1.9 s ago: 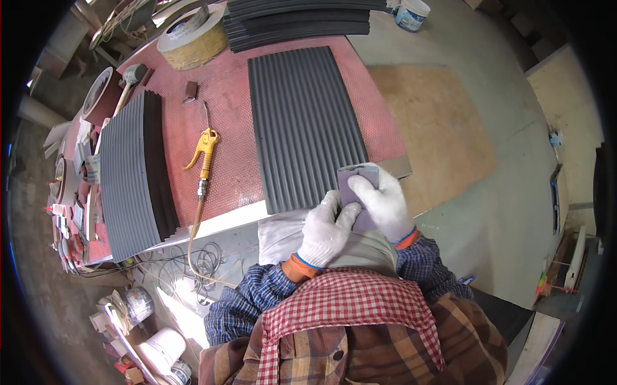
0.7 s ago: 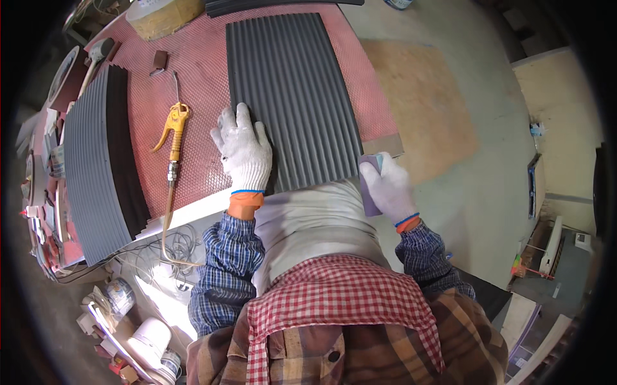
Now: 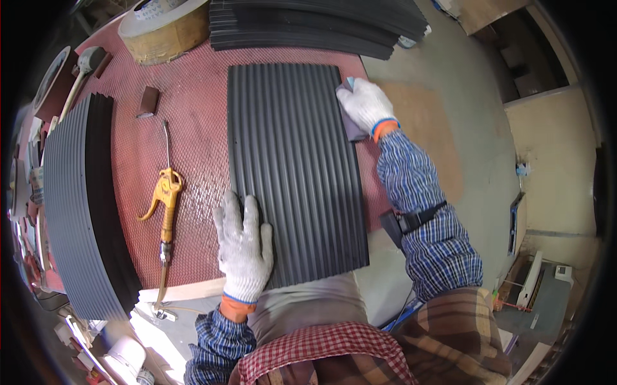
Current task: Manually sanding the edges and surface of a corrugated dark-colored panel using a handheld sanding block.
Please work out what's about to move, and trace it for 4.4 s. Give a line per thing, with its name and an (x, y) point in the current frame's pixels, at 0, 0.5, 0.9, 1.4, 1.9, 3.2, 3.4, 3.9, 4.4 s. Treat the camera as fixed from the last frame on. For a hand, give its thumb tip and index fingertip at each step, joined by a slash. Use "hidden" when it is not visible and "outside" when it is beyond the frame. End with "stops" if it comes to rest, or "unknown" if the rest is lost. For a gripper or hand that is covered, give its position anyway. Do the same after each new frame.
purple sandpaper sanding block: (351, 112) (353, 121) (372, 256) (370, 270) (350, 134) (372, 274) (369, 264) (341, 122) (337, 110)
dark corrugated panel: (294, 168) (297, 173) (299, 177) (302, 177) (297, 170) (305, 178) (303, 177) (297, 173) (300, 177)
left hand: (259, 228)/(246, 199) (264, 225)/(252, 197) (262, 217)/(250, 192) (265, 217)/(253, 192) (267, 228)/(255, 200) (273, 223)/(260, 198) (274, 224)/(262, 199) (276, 235)/(262, 208) (276, 230)/(266, 203)
right hand: (342, 90)/(352, 90) (345, 101)/(353, 102) (366, 242)/(374, 237) (366, 255)/(375, 256) (343, 112)/(354, 114) (367, 262)/(375, 260) (364, 249)/(373, 247) (332, 103)/(341, 102) (331, 91)/(336, 90)

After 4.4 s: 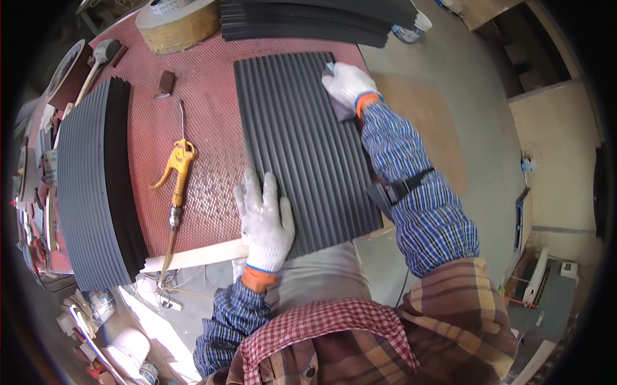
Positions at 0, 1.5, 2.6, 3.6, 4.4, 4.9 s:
purple sandpaper sanding block: (336, 93) (322, 72) (362, 249) (319, 67) (363, 250) (347, 197)
right hand: (330, 75)/(334, 75) (314, 54)/(320, 55) (356, 235)/(367, 237) (311, 53)/(316, 53) (359, 237)/(367, 234) (338, 177)/(350, 176)

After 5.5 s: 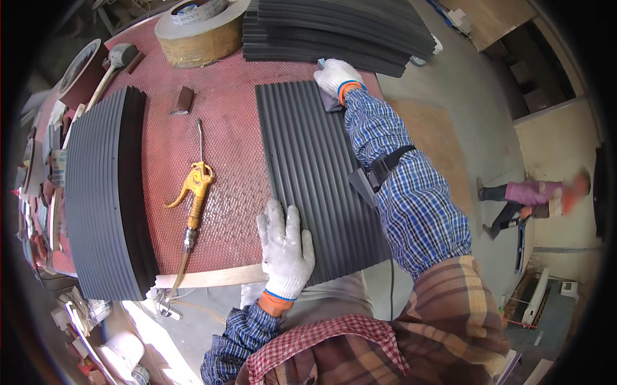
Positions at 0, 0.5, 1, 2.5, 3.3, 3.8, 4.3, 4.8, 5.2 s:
purple sandpaper sanding block: (327, 89) (368, 256) (364, 267) (366, 281) (333, 142) (326, 114) (366, 282) (358, 261) (326, 139)
dark corrugated panel: (315, 178) (323, 177) (326, 178) (326, 181) (321, 175) (321, 178) (328, 181) (327, 182) (320, 179)
left hand: (301, 234)/(291, 208) (299, 220)/(287, 196) (299, 220)/(288, 197) (300, 221)/(289, 200) (302, 230)/(292, 206) (302, 230)/(293, 206) (306, 223)/(294, 201) (294, 234)/(286, 208) (300, 244)/(290, 214)
right hand: (320, 73)/(325, 73) (361, 245)/(371, 243) (357, 256)/(367, 255) (359, 269)/(369, 267) (324, 121)/(336, 123) (317, 95)/(325, 96) (360, 270)/(370, 267) (352, 246)/(362, 245) (318, 120)/(327, 119)

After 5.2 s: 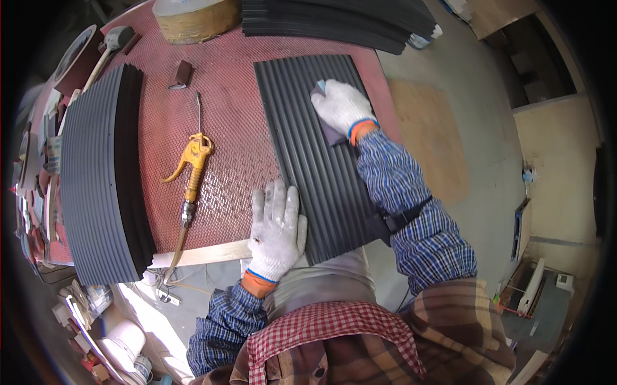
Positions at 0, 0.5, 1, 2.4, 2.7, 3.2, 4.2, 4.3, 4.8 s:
purple sandpaper sanding block: (327, 114) (319, 94) (365, 260) (332, 150) (353, 241) (351, 249) (310, 99) (330, 164) (351, 266)
dark corrugated panel: (321, 152) (322, 155) (333, 159) (329, 154) (329, 159) (331, 158) (326, 151) (328, 153) (332, 160)
right hand: (318, 95)/(328, 95) (311, 77)/(318, 74) (358, 248)/(368, 246) (323, 130)/(332, 129) (346, 228)/(357, 225) (343, 235)/(354, 234) (301, 82)/(312, 81) (320, 144)/(333, 140) (343, 254)/(354, 251)

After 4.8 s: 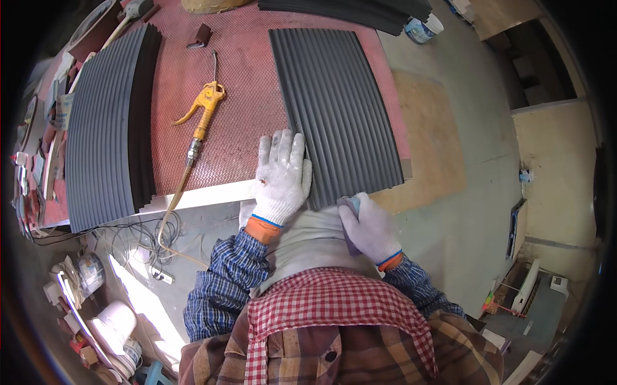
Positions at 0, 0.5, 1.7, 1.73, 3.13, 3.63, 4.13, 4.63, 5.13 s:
purple sandpaper sanding block: (351, 221) (324, 108) (343, 217) (342, 217) (327, 165) (334, 213) (306, 90) (296, 55) (334, 210)
dark corrugated panel: (335, 113) (321, 90) (333, 117) (334, 117) (327, 104) (331, 109) (314, 83) (318, 86) (329, 115)
left hand: (306, 162)/(296, 135) (308, 170)/(298, 140) (305, 169)/(295, 143) (306, 172)/(296, 145) (303, 176)/(295, 149) (304, 192)/(299, 164) (315, 210)/(303, 171) (314, 210)/(301, 172) (310, 213)/(299, 163)
right hand: (343, 206)/(354, 207) (314, 88)/(327, 90) (337, 209)/(349, 209) (336, 208)/(347, 208) (319, 149)/(332, 149) (327, 201)/(339, 202) (297, 70)/(311, 73) (287, 41)/(296, 40) (326, 198)/(339, 198)

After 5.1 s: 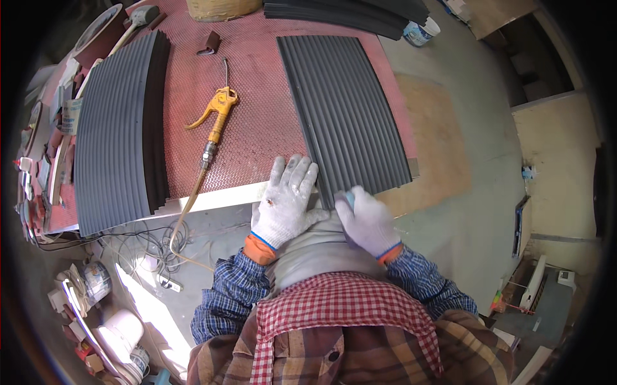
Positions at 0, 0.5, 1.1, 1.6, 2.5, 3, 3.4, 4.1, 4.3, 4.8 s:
purple sandpaper sanding block: (347, 210) (339, 195) (297, 48) (316, 129) (349, 223) (307, 223) (310, 204) (345, 174) (382, 127) (362, 131)
dark corrugated panel: (343, 116) (337, 107) (329, 89) (341, 110) (370, 111) (370, 111) (370, 111) (370, 111) (370, 111) (335, 105)
small flat brown card: hidden hidden hidden hidden hidden (279, 194) (287, 173) (236, 133) (171, 89) (177, 81)
left hand: (324, 214)/(312, 165) (325, 217)/(314, 167) (330, 225)/(316, 179) (318, 193)/(311, 163) (299, 187)/(338, 200) (265, 194)/(294, 188) (291, 179)/(299, 162) (221, 116)/(233, 114) (171, 84)/(155, 88) (322, 162)/(305, 132)
right hand: (338, 199)/(351, 198) (330, 179)/(342, 181) (288, 36)/(296, 35) (306, 106)/(319, 107) (346, 219)/(355, 215) (306, 212)/(299, 176) (319, 189)/(310, 154) (357, 160)/(343, 146) (380, 142)/(390, 112) (350, 152)/(355, 122)

